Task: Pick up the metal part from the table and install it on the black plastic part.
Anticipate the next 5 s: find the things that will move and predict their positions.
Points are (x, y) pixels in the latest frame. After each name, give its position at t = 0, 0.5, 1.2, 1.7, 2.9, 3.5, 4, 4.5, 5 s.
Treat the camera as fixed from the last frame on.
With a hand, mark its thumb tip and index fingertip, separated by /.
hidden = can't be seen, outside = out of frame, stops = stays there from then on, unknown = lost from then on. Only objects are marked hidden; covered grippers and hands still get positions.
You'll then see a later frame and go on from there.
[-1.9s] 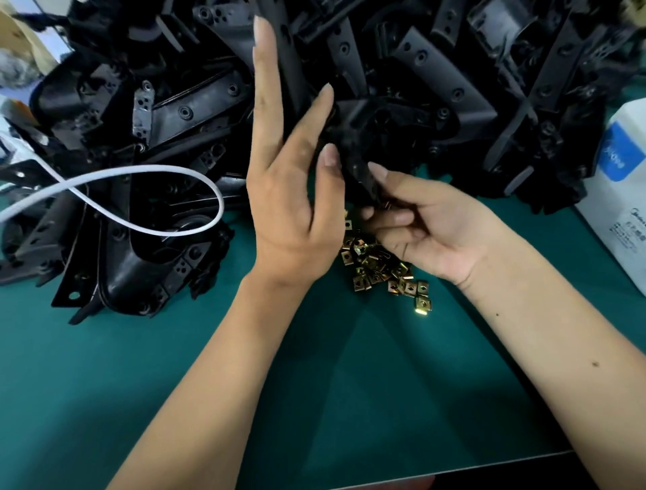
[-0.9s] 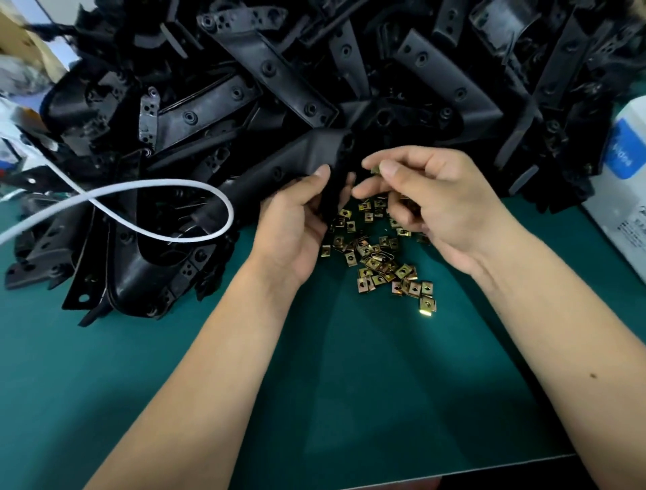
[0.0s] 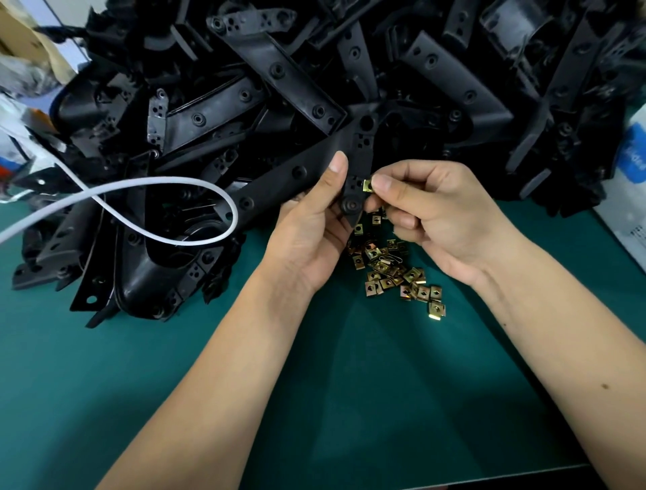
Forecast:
black plastic bracket: (305, 170) (306, 169) (257, 155) (283, 160) (298, 163) (306, 167) (317, 169) stops
brass clip nut: (368, 185) (364, 188) (317, 166) (341, 175) (350, 184) (356, 189) (370, 194) (369, 194) (364, 201)
brass clip nut: hidden hidden hidden hidden (383, 168) (385, 172) (394, 162) (392, 157) (386, 167)
left hand: (347, 161)/(360, 172) (351, 165)/(359, 178) (306, 148)/(313, 155) (338, 163)/(344, 168) (343, 162)/(355, 175) (353, 171)/(368, 171) (364, 176)/(378, 177) (367, 175)/(378, 174) (360, 182)/(372, 175)
right hand: (377, 187)/(371, 190) (368, 184)/(371, 204) (349, 227)/(356, 215) (349, 228)/(352, 216) (387, 177)/(375, 162) (391, 180)/(365, 167) (398, 166)/(391, 163) (399, 165)/(394, 162) (393, 173)/(383, 177)

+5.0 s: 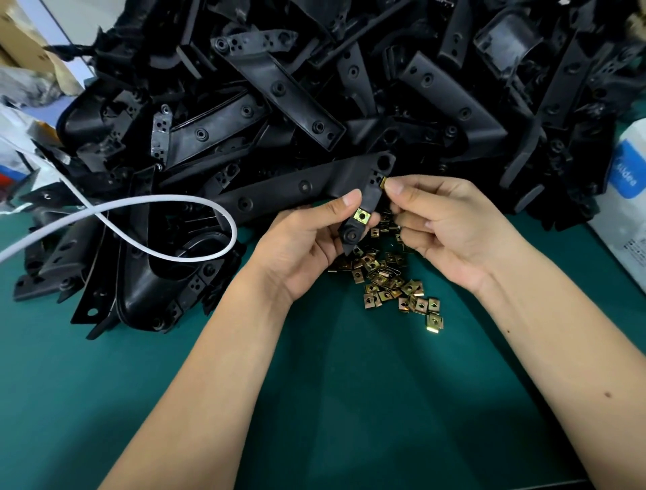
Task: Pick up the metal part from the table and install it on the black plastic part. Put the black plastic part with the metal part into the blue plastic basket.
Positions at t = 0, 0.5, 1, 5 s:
left hand: (359, 198)/(370, 190) (366, 209)/(377, 201) (359, 201)/(372, 195) (348, 166)/(358, 170)
right hand: (390, 189)/(381, 193) (382, 194)/(387, 210) (374, 186)/(375, 206) (350, 251)/(354, 225)

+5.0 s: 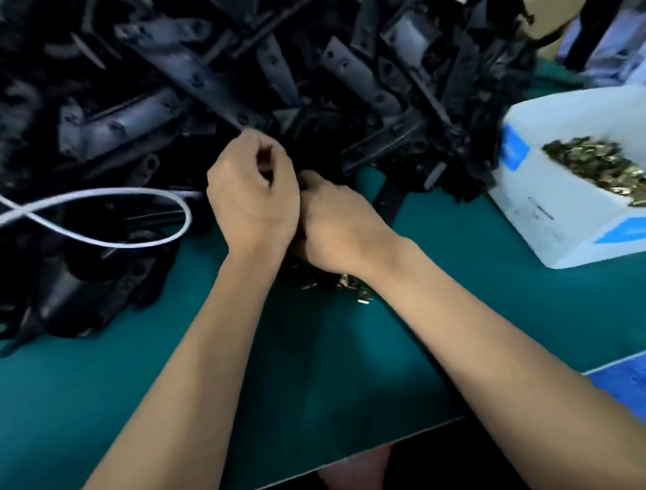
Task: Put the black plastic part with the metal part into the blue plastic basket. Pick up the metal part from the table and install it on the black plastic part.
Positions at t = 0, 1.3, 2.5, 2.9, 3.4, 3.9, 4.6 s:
black plastic bracket: (207, 86) (181, 149) (268, 199) (264, 214) (267, 209) (276, 212) (284, 216)
brass clip nut: hidden (314, 189) (295, 192) (295, 207) (288, 194) (289, 208) (283, 215)
left hand: (270, 154)/(282, 157) (80, 82)/(100, 139) (276, 188)/(280, 173) (287, 196)/(277, 202) (286, 220)/(267, 153) (320, 269)/(272, 135) (329, 264)/(273, 146)
right hand: (284, 238)/(287, 213) (309, 160)/(318, 190) (296, 207)/(289, 196) (289, 220)/(297, 203) (293, 200)/(289, 186) (294, 199)/(293, 216) (287, 204)/(287, 221)

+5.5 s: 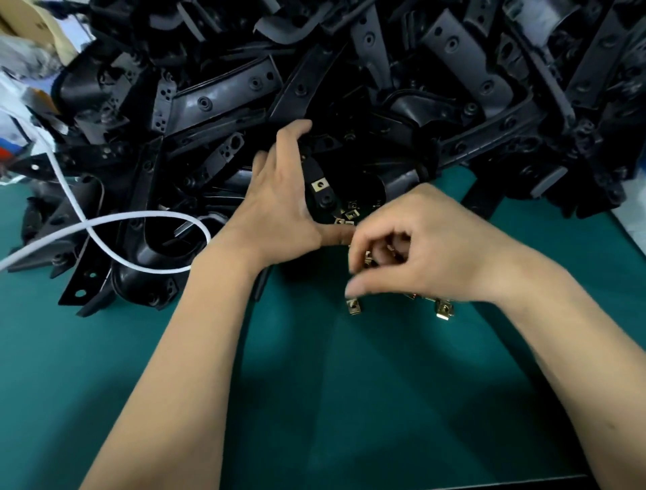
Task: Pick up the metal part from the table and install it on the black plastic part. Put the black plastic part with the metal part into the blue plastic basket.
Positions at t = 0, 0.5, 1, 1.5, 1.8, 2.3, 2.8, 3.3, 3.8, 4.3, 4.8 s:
black plastic bracket: (318, 184) (312, 180) (355, 198) (375, 203) (373, 206) (385, 216) (373, 198) (345, 167) outside outside outside
brass clip nut: (320, 185) (315, 179) (363, 210) (386, 222) (384, 223) (397, 231) (386, 214) (374, 171) outside hidden hidden
brass clip nut: (353, 305) (342, 231) (393, 175) (393, 179) (390, 184) (386, 180) (382, 177) (349, 142) outside hidden hidden
left hand: (366, 237)/(309, 128) (353, 216)/(293, 122) (396, 268)/(353, 167) (413, 282)/(381, 158) (411, 283)/(381, 160) (412, 289)/(393, 160) (413, 271)/(377, 144) (384, 199)/(325, 111) outside outside outside
right hand: (346, 293)/(361, 276) (345, 240)/(356, 247) (399, 181)/(389, 179) (399, 185)/(394, 181) (397, 185)/(394, 185) (394, 190)/(401, 200) (426, 130)/(384, 183) (374, 185)/(379, 170) outside outside outside

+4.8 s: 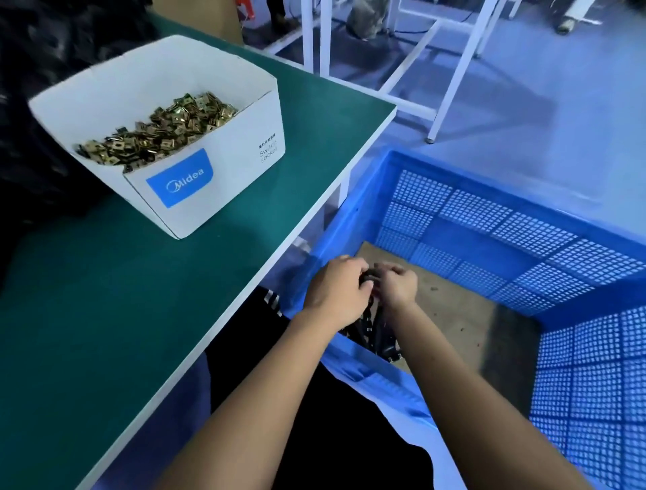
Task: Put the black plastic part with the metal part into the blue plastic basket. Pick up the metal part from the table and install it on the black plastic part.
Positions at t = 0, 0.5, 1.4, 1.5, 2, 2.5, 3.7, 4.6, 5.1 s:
left hand: (369, 279)/(366, 272) (78, 195)/(89, 181) outside outside outside outside outside outside outside
right hand: (378, 273)/(375, 271) (112, 166)/(57, 159) outside outside outside outside outside outside outside

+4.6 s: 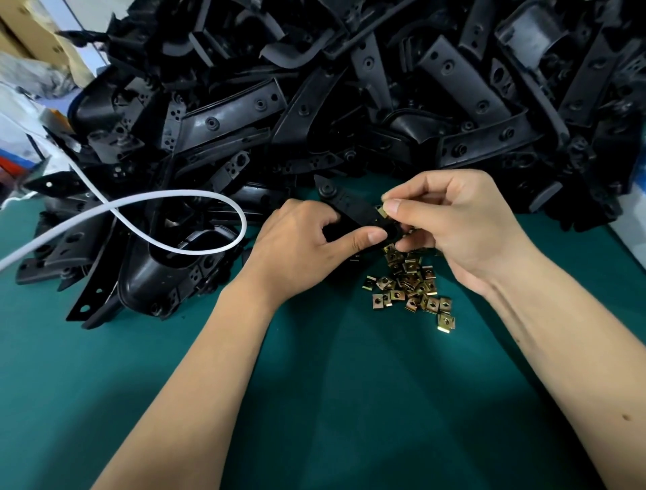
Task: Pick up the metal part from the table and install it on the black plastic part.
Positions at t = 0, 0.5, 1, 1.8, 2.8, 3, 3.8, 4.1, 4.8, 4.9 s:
black plastic bracket: (349, 210) (348, 210) (347, 210) (307, 182) (355, 221) (357, 223) (360, 229) stops
brass clip nut: (384, 211) (379, 213) (377, 217) (336, 174) (383, 234) (387, 239) (391, 248) stops
left hand: (383, 225)/(334, 249) (381, 223)/(320, 246) (382, 219)/(353, 231) (338, 176)/(296, 229) (375, 224)/(345, 261) (379, 228)/(333, 259) (385, 237)/(323, 262) stops
right hand: (387, 208)/(386, 206) (384, 210)/(384, 202) (383, 205)/(377, 216) (347, 246)/(365, 234) (381, 201)/(375, 193) (374, 207)/(371, 198) (375, 206)/(371, 202) (374, 204)/(372, 199) (374, 208)/(373, 203) (374, 210)/(371, 203)

